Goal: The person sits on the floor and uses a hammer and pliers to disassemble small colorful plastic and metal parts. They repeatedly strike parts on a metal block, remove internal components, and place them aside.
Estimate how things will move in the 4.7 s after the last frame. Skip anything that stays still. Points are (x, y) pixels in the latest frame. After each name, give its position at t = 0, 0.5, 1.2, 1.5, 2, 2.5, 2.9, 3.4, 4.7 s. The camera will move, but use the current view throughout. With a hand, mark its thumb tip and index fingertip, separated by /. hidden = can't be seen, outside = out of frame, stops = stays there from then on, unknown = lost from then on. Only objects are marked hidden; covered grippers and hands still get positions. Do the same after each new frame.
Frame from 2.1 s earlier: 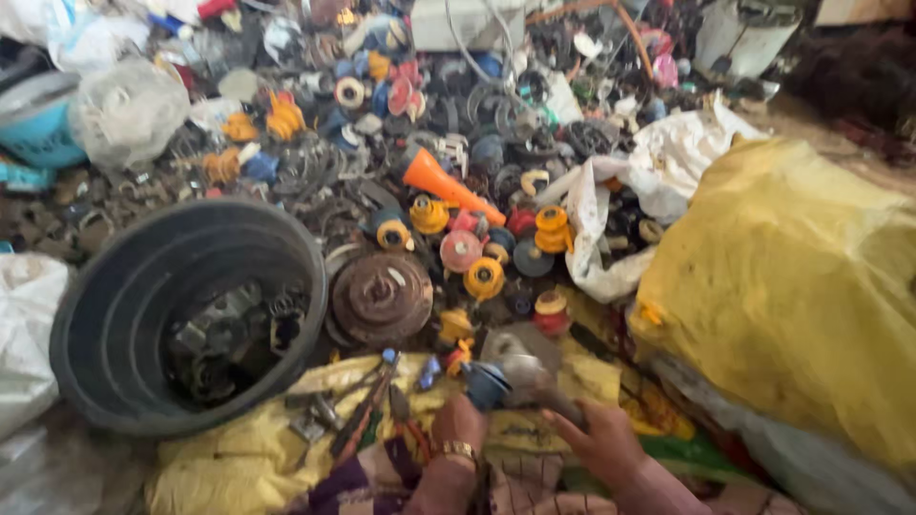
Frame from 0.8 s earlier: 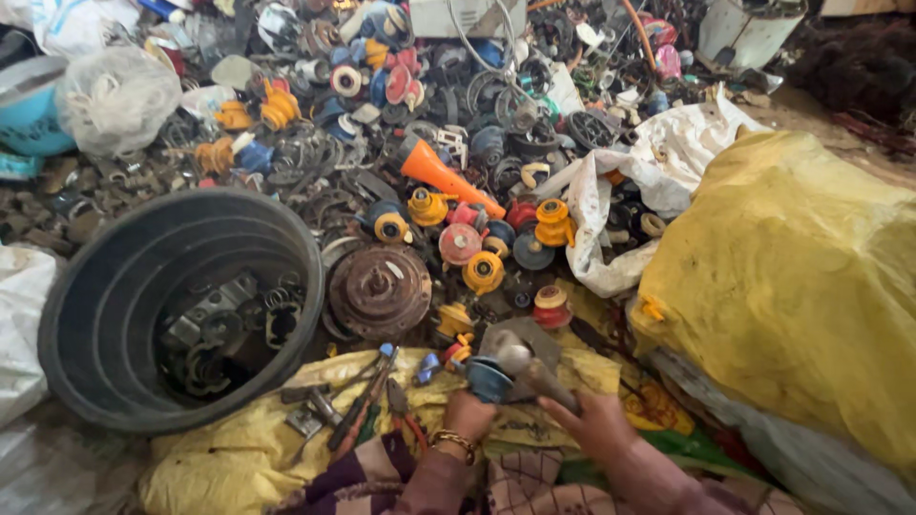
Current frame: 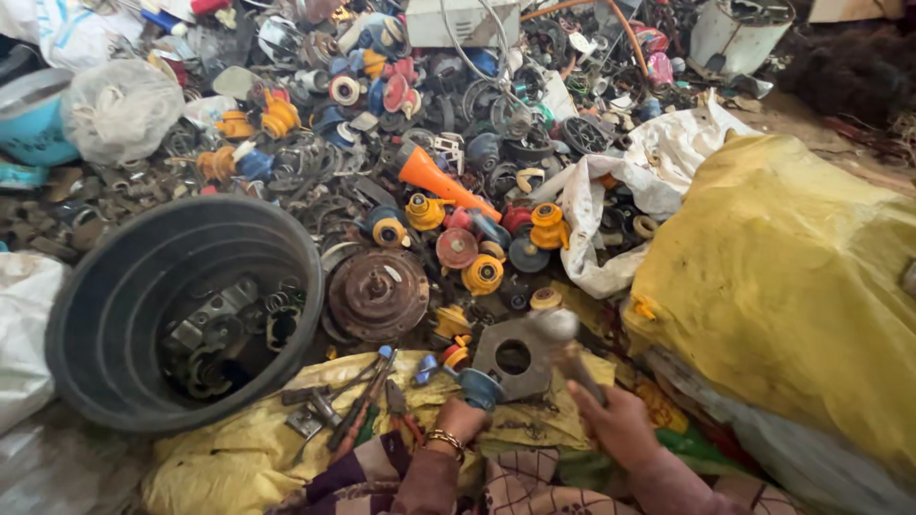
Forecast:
hammer with wooden handle: (572, 360) (589, 403) (567, 463) stops
blue gas regulator body: (479, 389) (451, 422) (451, 422) (451, 422) (451, 422) (451, 422) (451, 422) (453, 430) (564, 433)
blue round regulator cap: (487, 229) (487, 229) (487, 229) (494, 246) (310, 439) outside hidden hidden hidden
left hand: (494, 417)/(481, 422) (458, 421)/(438, 412) (494, 237)/(493, 221) (486, 244)/(485, 245) (291, 461)/(281, 431) outside (313, 512)/(303, 503) (473, 440)/(438, 396) (575, 470)/(570, 453)
right hand: (570, 388)/(581, 417) (539, 426)/(548, 409) (530, 412)/(530, 412) (530, 414)/(528, 414) (544, 369)/(553, 365) (544, 360)/(560, 355) (550, 367)/(554, 366) (545, 395)/(549, 396) (572, 369)/(539, 408)

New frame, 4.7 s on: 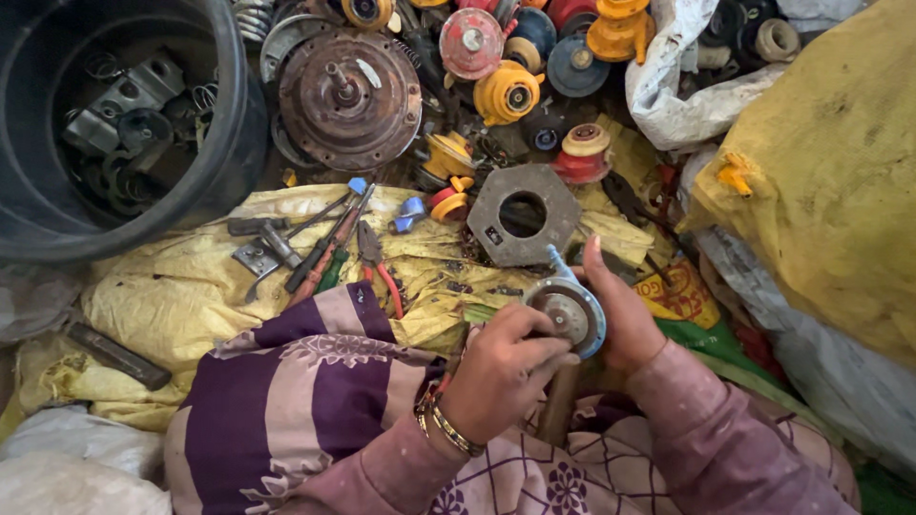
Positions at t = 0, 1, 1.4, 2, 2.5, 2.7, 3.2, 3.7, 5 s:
blue gas regulator body: (565, 315) (558, 307) (562, 301) (563, 298) (554, 299) (554, 300) (557, 304) (560, 309) (598, 268)
round rubber diaphragm with metal disc: (561, 315) (553, 309) (556, 302) (556, 299) (544, 302) (542, 303) (543, 308) (546, 318) (553, 324)
left hand: (569, 365)/(567, 346) (566, 357)/(563, 336) (567, 353)/(564, 337) (562, 349)/(556, 336) (570, 344)/(555, 334) (577, 337)/(546, 334) (557, 321)/(542, 335) (544, 311)/(547, 347) (568, 344)/(555, 350)
right hand: (597, 239)/(542, 278) (596, 246)/(549, 282) (604, 246)/(564, 282) (603, 242)/(568, 281) (583, 247)/(557, 283) (579, 252)/(555, 286) (572, 254)/(556, 281) (572, 249)/(566, 297) (649, 216)/(620, 260)

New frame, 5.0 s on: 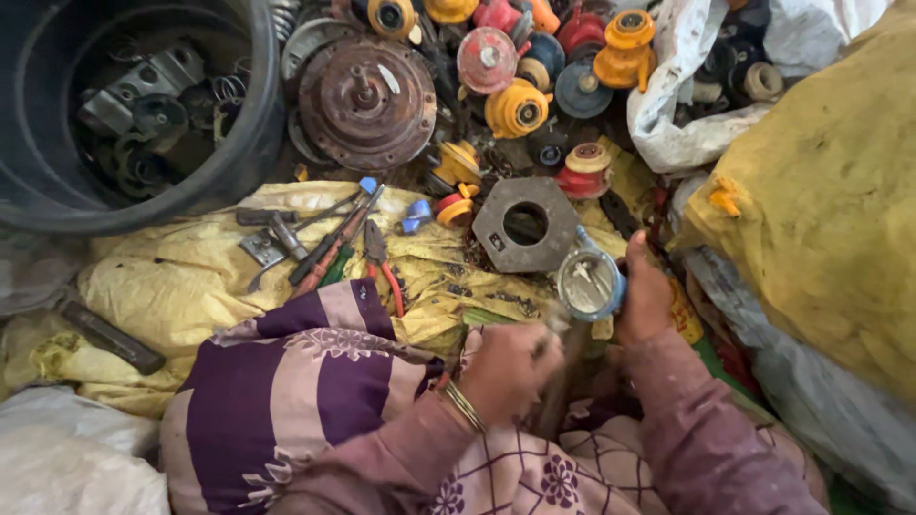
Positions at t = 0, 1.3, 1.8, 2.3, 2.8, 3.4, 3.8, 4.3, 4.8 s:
blue gas regulator body: (590, 283) (518, 276) (510, 299) (503, 321) (495, 342) (561, 299) (577, 265) (617, 237) (622, 243)
left hand: (562, 352)/(549, 358) (538, 195)/(509, 197) (686, 94)/(716, 68) (666, 105)/(679, 85) (571, 188)/(595, 141) (302, 244)/(286, 235) (370, 215)/(360, 210) (384, 253)/(370, 249) (394, 258)/(387, 266)
right hand: (640, 236)/(611, 277) (542, 227)/(529, 256) (472, 319)/(471, 294) (465, 332)/(464, 313) (486, 304)/(510, 312) (537, 260)/(567, 277) (603, 217)/(581, 243) (662, 210)/(616, 213) (671, 211)/(621, 213)

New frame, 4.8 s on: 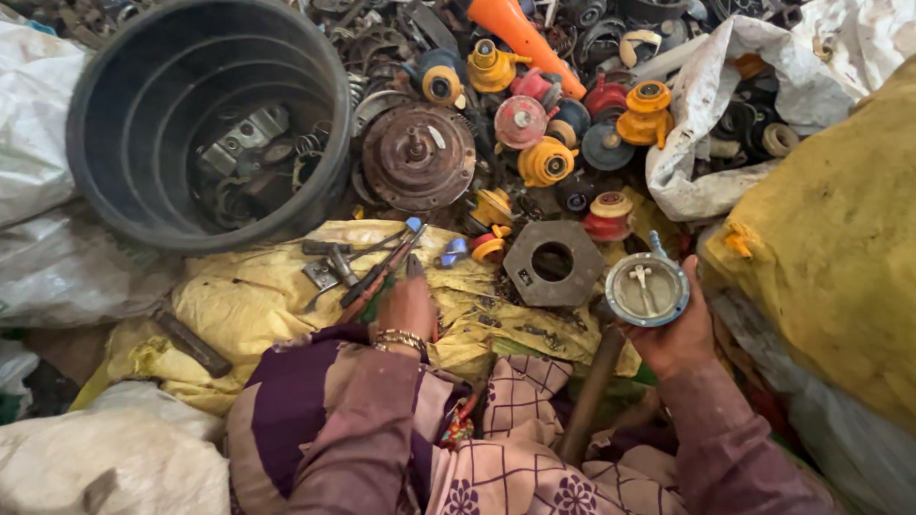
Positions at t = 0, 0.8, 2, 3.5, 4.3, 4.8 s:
blue gas regulator body: (647, 289) (652, 288) (606, 304) (549, 271) (408, 241) outside
long red-handled pliers: (468, 405) (471, 368) (486, 309) (509, 320) (411, 326) outside
left hand: (431, 296)/(425, 303) (487, 359)/(480, 361) (498, 337)/(518, 303) (517, 355)/(513, 345) (438, 351)/(434, 343) (183, 478)/(179, 456)
right hand: (694, 260)/(645, 260) (696, 263)/(657, 257) (635, 288)/(627, 285) (645, 274)/(623, 279) (670, 237)/(646, 246) (585, 230)/(582, 241)

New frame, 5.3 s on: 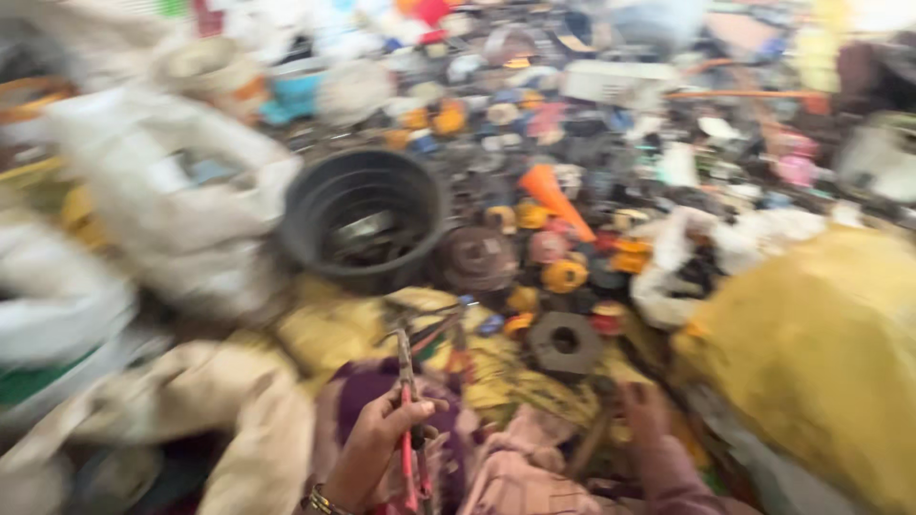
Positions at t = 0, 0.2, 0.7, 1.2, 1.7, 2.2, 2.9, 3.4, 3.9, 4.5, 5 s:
long red-handled pliers: (409, 415) (493, 377) (501, 400) stops
yellow gas regulator body: (564, 275) (564, 275) (564, 275) (557, 277) (603, 334) (582, 390) (550, 407) (552, 414) (659, 349) (607, 376) (611, 375)
yellow round regulator cap: hidden hidden hidden hidden (596, 333) (572, 387) (536, 408) (538, 415) (658, 342) (600, 377) (565, 358)
left hand: (426, 401)/(431, 400) (510, 374)/(498, 378) (505, 341)/(492, 355) (517, 357)/(506, 369) (534, 377)/(523, 380) (534, 406)/(540, 388) (538, 433)/(540, 425) (526, 427)/(535, 420) (531, 392)/(523, 393) (536, 396)/(527, 394) (532, 398)/(521, 399)
right hand: (610, 364)/(613, 372) (608, 376)/(608, 386) (587, 380)/(596, 382) (565, 306)/(575, 267) (658, 354)/(630, 357) (616, 401)/(594, 423) (571, 411)/(569, 431) (551, 450)/(558, 425) (701, 357)/(674, 347) (633, 362)/(614, 375) (641, 364)/(625, 367)

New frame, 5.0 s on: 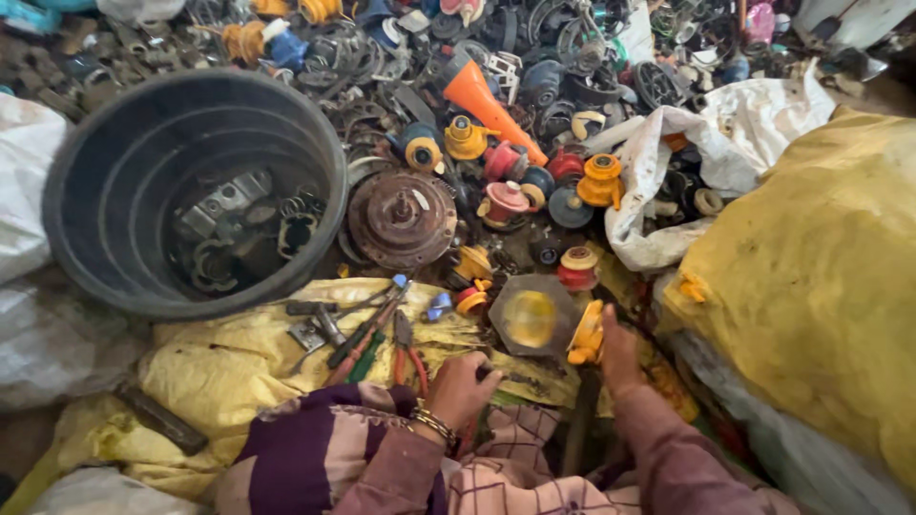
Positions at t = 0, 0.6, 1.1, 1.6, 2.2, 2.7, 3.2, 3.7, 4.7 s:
yellow gas regulator body: (588, 335) (600, 320) (594, 321) (604, 301) (595, 324) (596, 340) (564, 365) (567, 363) (580, 359)
yellow round regulator cap: (531, 316) (410, 304) (399, 291) (46, 495) hidden hidden hidden hidden hidden
left hand: (500, 373)/(486, 373) (434, 344)/(421, 321) (426, 340)/(403, 311) outside (411, 346)/(401, 341) (430, 342)/(432, 339) (548, 370)/(544, 354) (545, 365)/(542, 355) (573, 395)/(574, 375)
right hand: (612, 299)/(593, 300) (643, 304)/(602, 302) (642, 300)/(594, 300) (650, 283)/(607, 296) (646, 301)/(596, 295) (649, 315)/(598, 308) (593, 334)/(557, 329) (594, 335)/(565, 332) (612, 327)/(571, 334)

